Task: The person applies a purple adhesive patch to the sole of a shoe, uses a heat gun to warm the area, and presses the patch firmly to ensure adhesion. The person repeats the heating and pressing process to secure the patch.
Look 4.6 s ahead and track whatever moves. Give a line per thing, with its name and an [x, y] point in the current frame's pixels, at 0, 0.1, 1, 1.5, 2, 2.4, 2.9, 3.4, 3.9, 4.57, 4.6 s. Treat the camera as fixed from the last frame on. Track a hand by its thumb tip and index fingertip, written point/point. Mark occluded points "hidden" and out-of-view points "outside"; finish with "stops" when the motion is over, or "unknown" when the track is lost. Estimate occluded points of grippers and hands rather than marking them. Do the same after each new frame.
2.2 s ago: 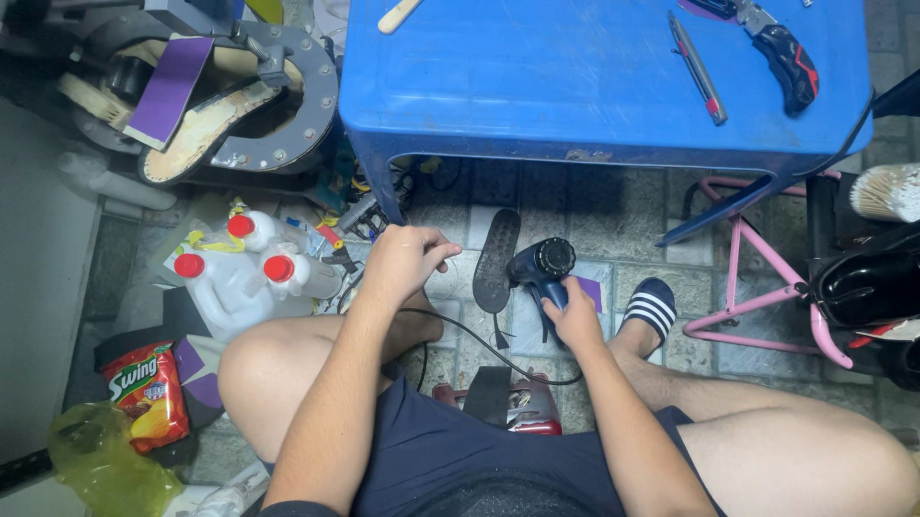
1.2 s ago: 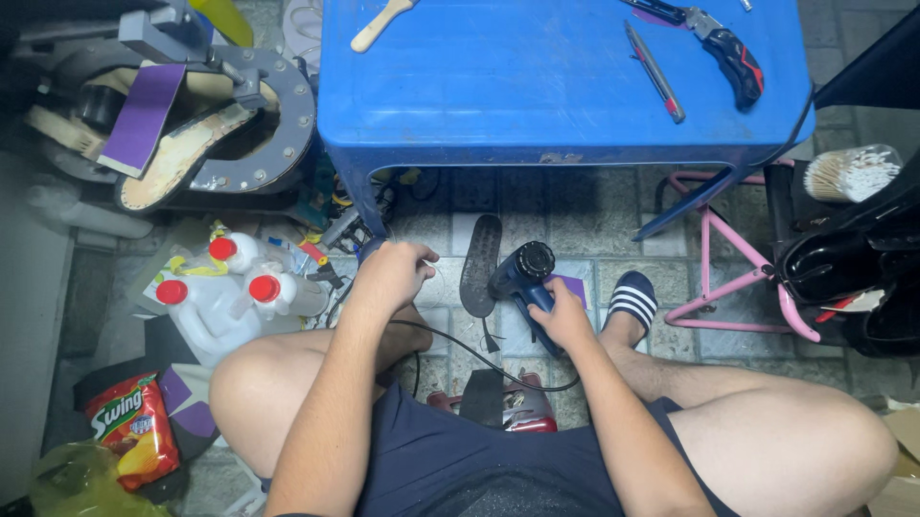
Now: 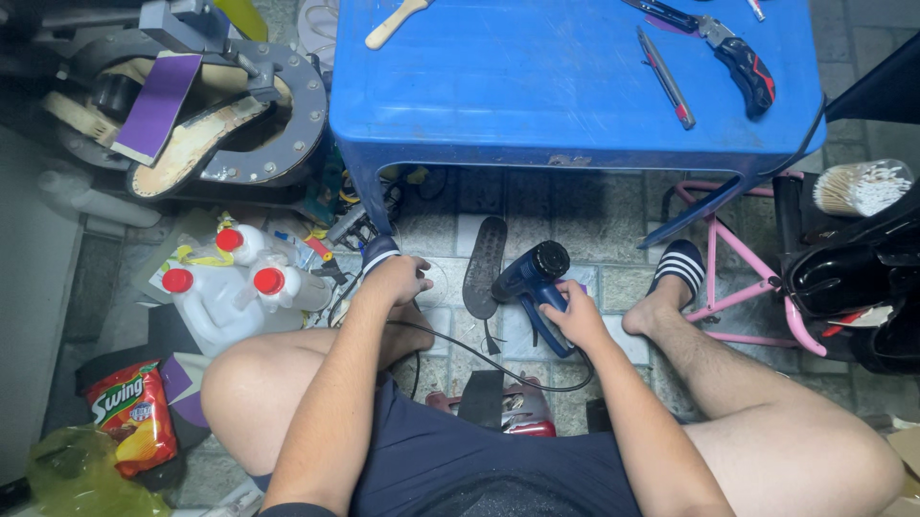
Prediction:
dark blue heat gun: [532, 279] [535, 274] [540, 273] [554, 260] [542, 270] [549, 267] [550, 264] [549, 264] [540, 272] [549, 264] [548, 265]
right hand: [542, 307]/[557, 288] [543, 303]/[560, 285] [545, 302]/[563, 282] [553, 291]/[574, 275] stops

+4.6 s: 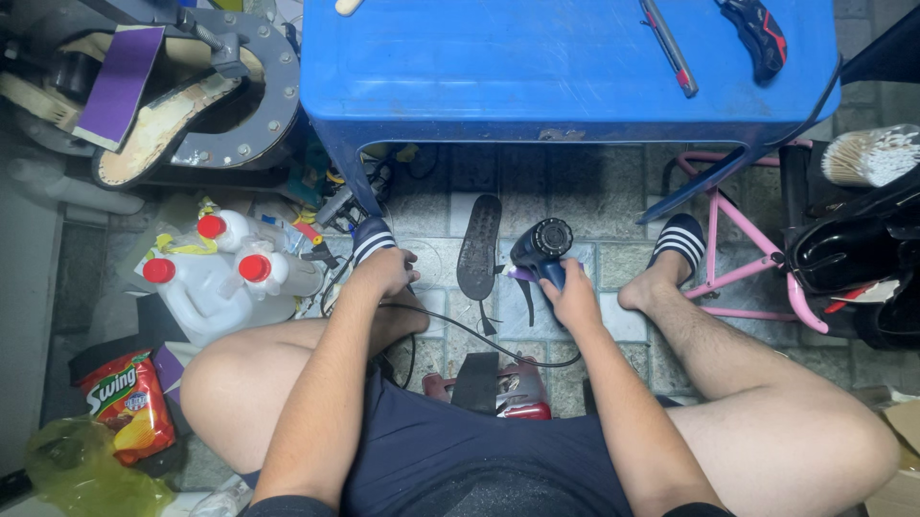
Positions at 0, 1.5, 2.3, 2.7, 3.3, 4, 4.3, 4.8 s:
dark blue heat gun: [542, 250] [540, 250] [525, 258] [541, 245] [532, 258] [534, 256] [524, 261] [519, 256]
right hand: [543, 281]/[562, 263] [541, 281]/[559, 264] [531, 285]/[547, 265] [541, 277]/[561, 259] [537, 284]/[556, 264] [538, 283]/[557, 263] [530, 286]/[547, 269] [522, 286]/[540, 265]

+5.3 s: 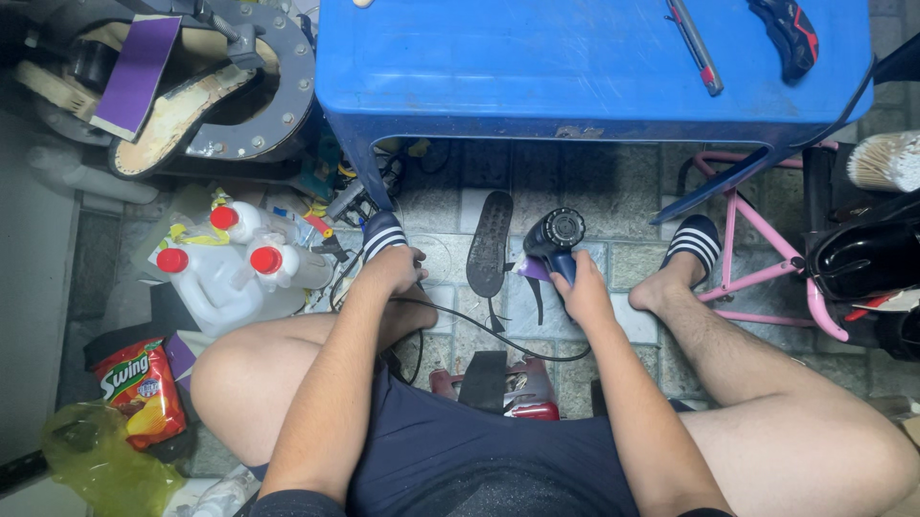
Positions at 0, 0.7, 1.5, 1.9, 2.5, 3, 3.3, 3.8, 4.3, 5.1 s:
dark blue heat gun: [553, 240] [542, 245] [565, 244] [541, 208] [436, 198] hidden hidden hidden hidden hidden
dark studded shoe sole: [489, 246] [489, 246] [489, 246] [489, 246] [489, 246] [489, 246] [489, 246] [489, 236] [498, 282] [501, 257]
purple patch with navy reverse side: [540, 269] [540, 269] [540, 269] [540, 269] [540, 269] [554, 244] [555, 233] [602, 197] [630, 210] [683, 336]
left hand: [424, 274]/[422, 257] [426, 275]/[423, 257] [439, 285]/[435, 269] [524, 276]/[512, 268] [459, 215]/[437, 204] [436, 214]/[414, 199] [446, 208]/[414, 205] [502, 240]/[462, 222] [517, 273]/[493, 249] [515, 259]/[443, 145]
right hand: [552, 276]/[573, 257] [543, 275]/[562, 258] [559, 277]/[560, 273] [532, 228]/[523, 237] [494, 212]/[497, 205] [545, 267]/[551, 236] [555, 264]/[562, 246] [583, 253]/[592, 218] [621, 212]/[604, 221] [589, 304]/[597, 274]

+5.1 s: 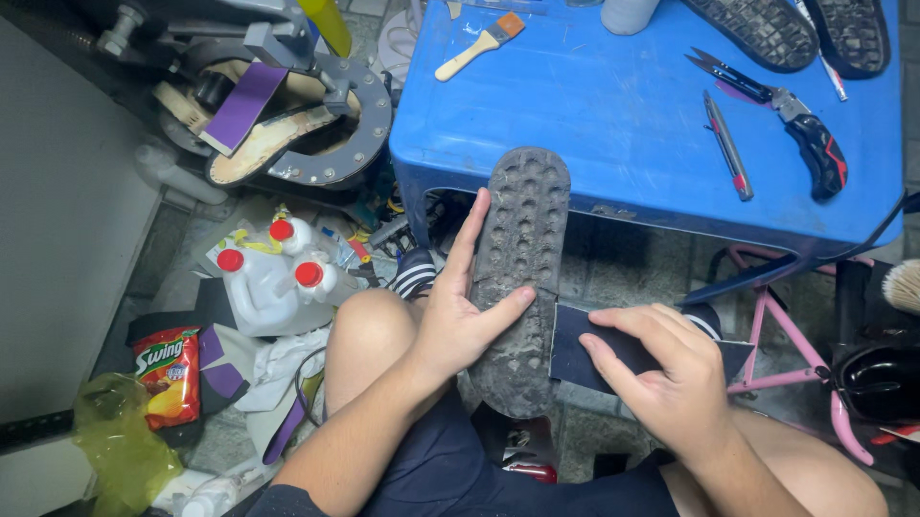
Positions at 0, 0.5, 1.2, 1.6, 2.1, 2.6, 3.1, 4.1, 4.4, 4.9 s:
dark studded shoe sole: [519, 280] [517, 258] stops
purple patch with navy reverse side: [647, 353] [629, 318] stops
left hand: [531, 293]/[487, 189] [536, 306]/[486, 193] [538, 313]/[485, 194] stops
right hand: [590, 345]/[600, 319] [577, 333]/[590, 308] [573, 333]/[586, 310] [572, 331]/[585, 308] [571, 332]/[584, 309] [570, 331]/[583, 308] [568, 329]/[581, 306] [566, 334]/[580, 309] stops

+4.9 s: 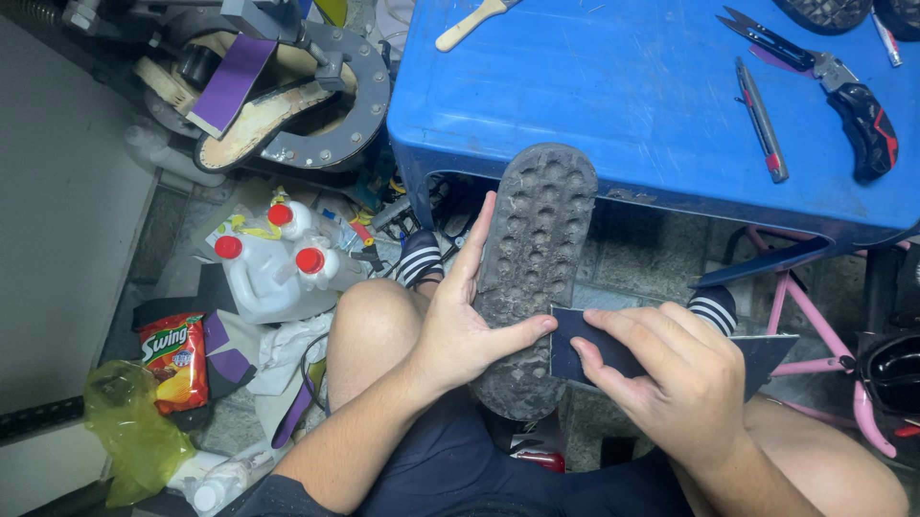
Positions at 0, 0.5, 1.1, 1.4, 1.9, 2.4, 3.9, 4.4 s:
dark studded shoe sole: [530, 279] [530, 276] [510, 257] [489, 244] [528, 260] [525, 255] [499, 344] [495, 356]
purple patch with navy reverse side: [666, 352] [663, 344] [680, 304] [653, 250] [720, 303] [728, 304] [747, 305] [715, 264]
left hand: [551, 324]/[493, 194] [552, 322]/[513, 214] [544, 293]/[530, 257] [535, 282]/[515, 250] [576, 307]/[548, 263] [564, 296]/[553, 273] [559, 343]/[558, 318] [551, 351]/[559, 330]
right hand: [580, 346]/[597, 320] [565, 348]/[597, 313] [575, 337]/[600, 299] [579, 353]/[611, 337] [584, 331]/[579, 315] [579, 324]/[575, 308] [606, 336]/[593, 322] [601, 328]/[585, 330]

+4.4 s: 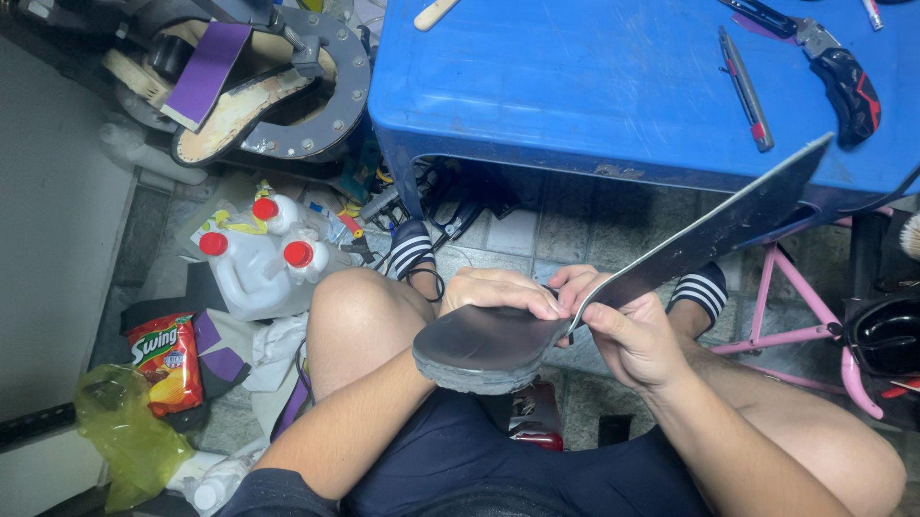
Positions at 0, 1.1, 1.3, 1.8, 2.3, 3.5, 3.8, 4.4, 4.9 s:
dark studded shoe sole: [486, 345] [473, 246] [479, 254] [494, 264] [491, 269] [483, 233] [480, 231] [489, 242] [490, 242]
purple patch with navy reverse side: [704, 241] [646, 220] [656, 220] [663, 218] [607, 239] [554, 247] [547, 257] [591, 241] [593, 239]
left hand: [541, 338]/[549, 316] [537, 291]/[524, 262] [540, 289]/[526, 267] [550, 301]/[538, 274] [546, 310]/[537, 276] [524, 258]/[515, 233] [522, 254]/[516, 232] [554, 278]/[539, 254] [548, 271]/[535, 258]
right hand: [592, 312]/[577, 315] [581, 278]/[571, 267] [577, 279]/[614, 256] [570, 287]/[566, 274] [564, 298]/[566, 290] [555, 299]/[554, 254] [557, 292]/[557, 255] [577, 301]/[586, 260] [571, 294]/[581, 262]

